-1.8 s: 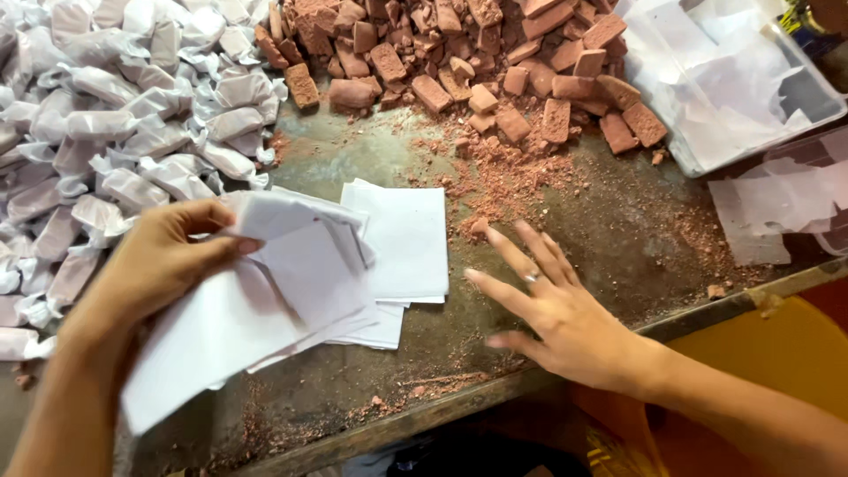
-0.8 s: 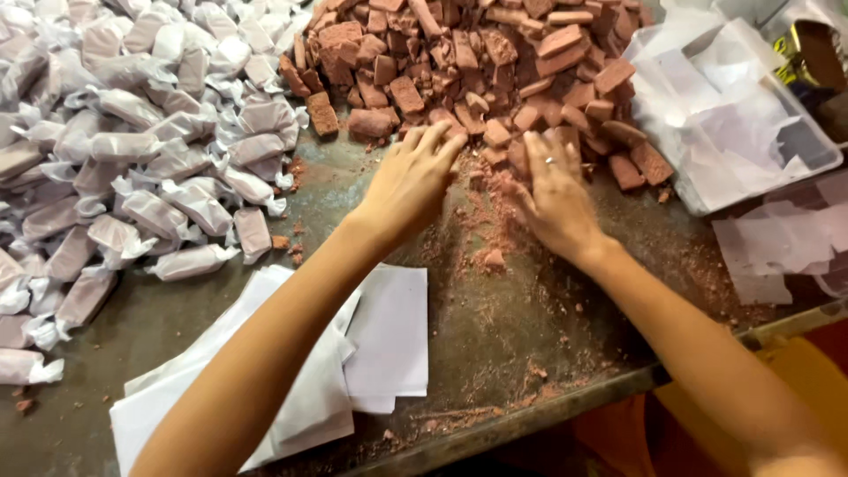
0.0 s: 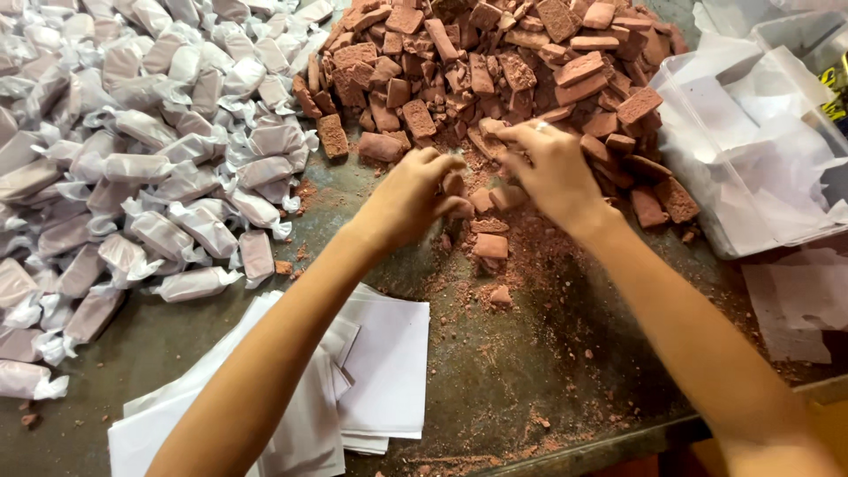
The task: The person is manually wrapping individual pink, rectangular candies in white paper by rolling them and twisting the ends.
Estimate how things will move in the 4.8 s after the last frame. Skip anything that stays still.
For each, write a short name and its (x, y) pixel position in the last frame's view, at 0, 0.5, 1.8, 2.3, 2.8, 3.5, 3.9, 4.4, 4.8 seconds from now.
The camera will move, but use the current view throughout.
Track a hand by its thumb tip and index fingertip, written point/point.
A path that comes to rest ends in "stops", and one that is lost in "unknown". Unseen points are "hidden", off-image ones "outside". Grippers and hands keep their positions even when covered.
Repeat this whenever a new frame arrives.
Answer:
pink rectangular candy: hidden (412, 173) hidden (332, 231) stops
left hand: (458, 204)/(463, 172) (374, 200)/(389, 182) (380, 171)/(372, 125) (317, 165)/(312, 121) (412, 126)/(421, 86) (489, 138)/(476, 110) (412, 133)/(420, 87) (418, 127)/(425, 90) (462, 149)/(463, 136)
right hand: (505, 164)/(501, 144) (443, 180)/(428, 155) (447, 222)/(448, 206) (394, 188)/(369, 161) (560, 267)/(547, 233) (546, 268)/(533, 233) (555, 264)/(541, 230) (560, 266)/(544, 230) (564, 267)/(549, 235)

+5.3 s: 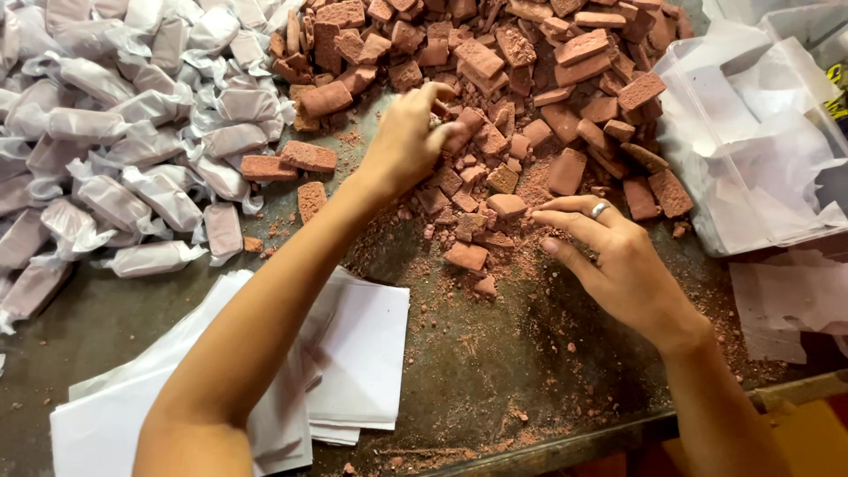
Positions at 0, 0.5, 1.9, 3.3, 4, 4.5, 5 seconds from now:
handful of broken pink candy pieces: hidden hidden (485, 223) (467, 213) stops
left hand: (459, 130)/(456, 100) (496, 144)/(514, 135) (486, 306)/(490, 157) (450, 82)/(462, 20) outside/(400, 35) outside/(356, 25) (423, 203)/(408, 109)
right hand: (548, 248)/(534, 213) (550, 240)/(535, 210) (510, 182)/(525, 130) (481, 118)/(461, 75) (467, 97)/(470, 57) (453, 103)/(451, 116) (457, 136)/(437, 131)

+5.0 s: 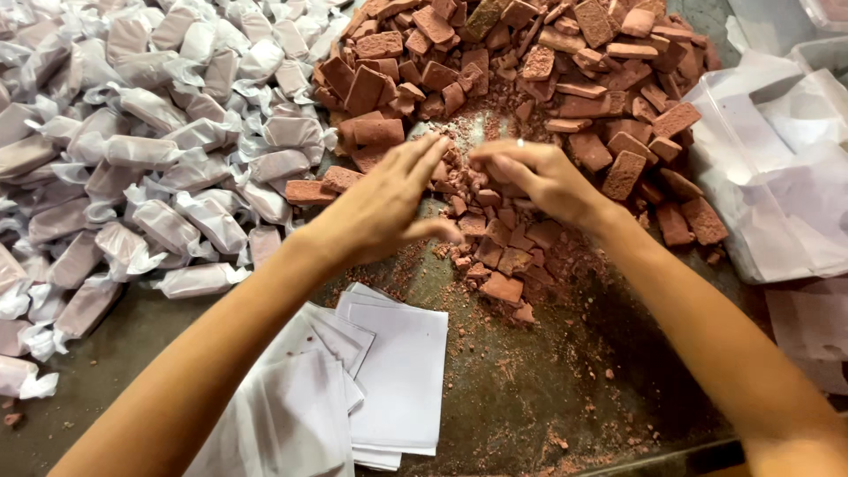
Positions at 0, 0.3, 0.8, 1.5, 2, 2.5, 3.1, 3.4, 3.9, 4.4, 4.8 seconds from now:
handful of broken pink candy pieces: (501, 238) (512, 246) (518, 241) (622, 198) outside hidden hidden hidden hidden hidden hidden
left hand: (463, 231)/(447, 138) (498, 255)/(491, 147) (544, 240)/(512, 160) (620, 147)/(614, 173) outside unknown
right hand: (494, 165)/(472, 158) (525, 347)/(561, 202) (543, 217)/(556, 190) (679, 163)/(660, 153) outside outside outside/(751, 397) (505, 367)/(598, 258) (446, 202)/(536, 120) (481, 147)/(530, 85) (478, 123)/(523, 55)

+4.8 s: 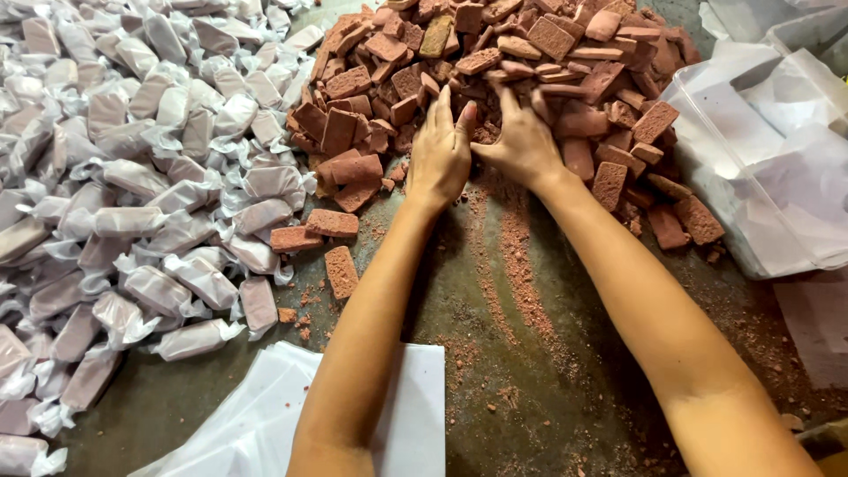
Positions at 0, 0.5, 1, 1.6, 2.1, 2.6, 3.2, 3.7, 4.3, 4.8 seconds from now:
handful of pink candy scraps: (484, 122) (478, 142) (529, 240) hidden hidden hidden hidden hidden hidden hidden
left hand: (471, 108)/(444, 87) (466, 114)/(470, 108) (550, 217)/(573, 209) outside outside (454, 167)/(424, 138) (454, 115)/(431, 82) (460, 105)/(456, 91) (488, 183)/(503, 187) (467, 208)/(479, 182)
right hand: (461, 146)/(497, 75) (453, 179)/(482, 110) (547, 194)/(530, 195) outside unknown

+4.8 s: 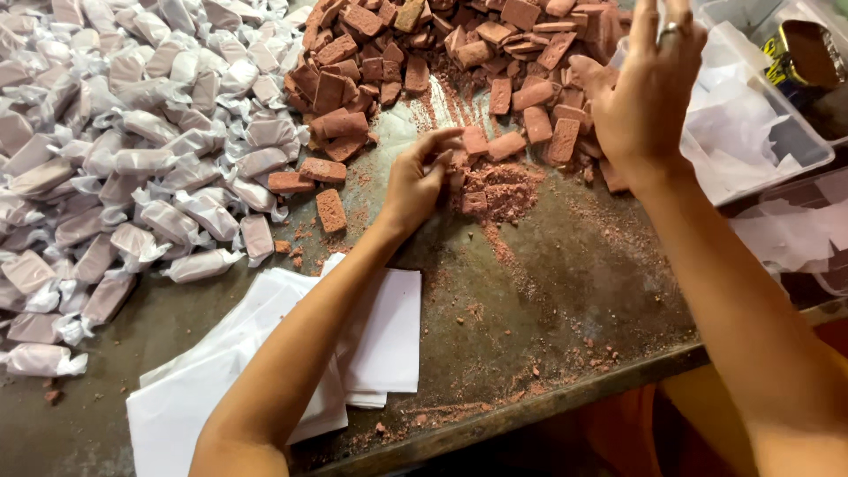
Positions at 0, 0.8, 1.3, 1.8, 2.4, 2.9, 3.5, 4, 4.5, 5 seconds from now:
handful of pink candy chunks and crumbs: (493, 192) (493, 192) (482, 191) (489, 197) (571, 204) hidden hidden hidden hidden hidden
left hand: (452, 161)/(462, 136) (495, 65)/(493, 55) (487, 149)/(475, 115) (479, 155)/(486, 136) (534, 148)/(549, 166) outside (473, 177)/(441, 133) (491, 148)/(506, 141) (236, 154)/(302, 114) (108, 181)/(207, 135)
right hand: (575, 59)/outside (567, 69)/(570, 41) (445, 249)/(502, 155) (464, 226)/(488, 157) (612, 155)/(590, 156) outside (803, 405)/(834, 378) (447, 249)/(514, 173) (480, 236)/(499, 151) (450, 186)/(482, 195)

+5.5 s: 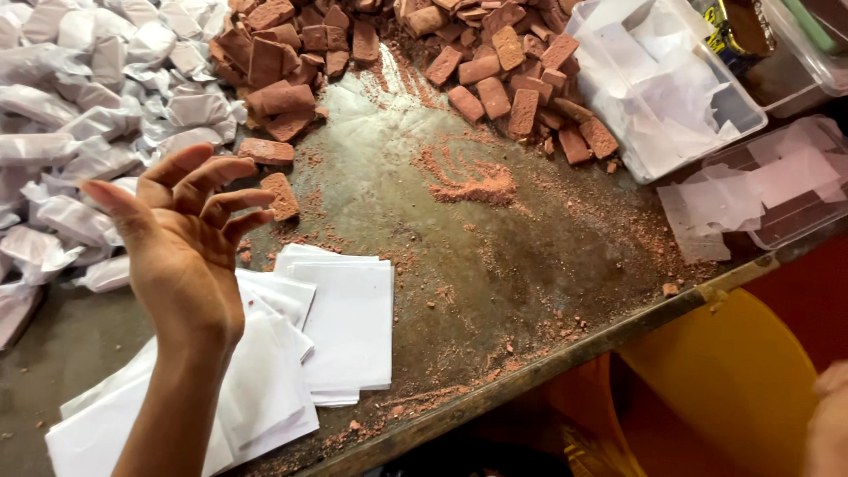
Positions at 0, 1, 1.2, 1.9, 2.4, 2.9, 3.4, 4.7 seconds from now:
stack of white wrapping papers: (252, 364) (269, 344) (327, 313) (446, 260) (471, 253) stops
left hand: (90, 197)/(206, 153) (297, 411)/(177, 317) (343, 370)/(274, 291) (439, 321)/(382, 228) (295, 238)/(247, 188) (350, 251)/(341, 240) (377, 273)/(365, 249) (451, 246)/(426, 221)
right hand: (777, 379)/(792, 385) (539, 279)/(522, 215) (416, 308)/(387, 229) (463, 245)/(432, 192) (258, 62)/(234, 18) outside (334, 67)/(332, 42) (488, 102)/(482, 91)

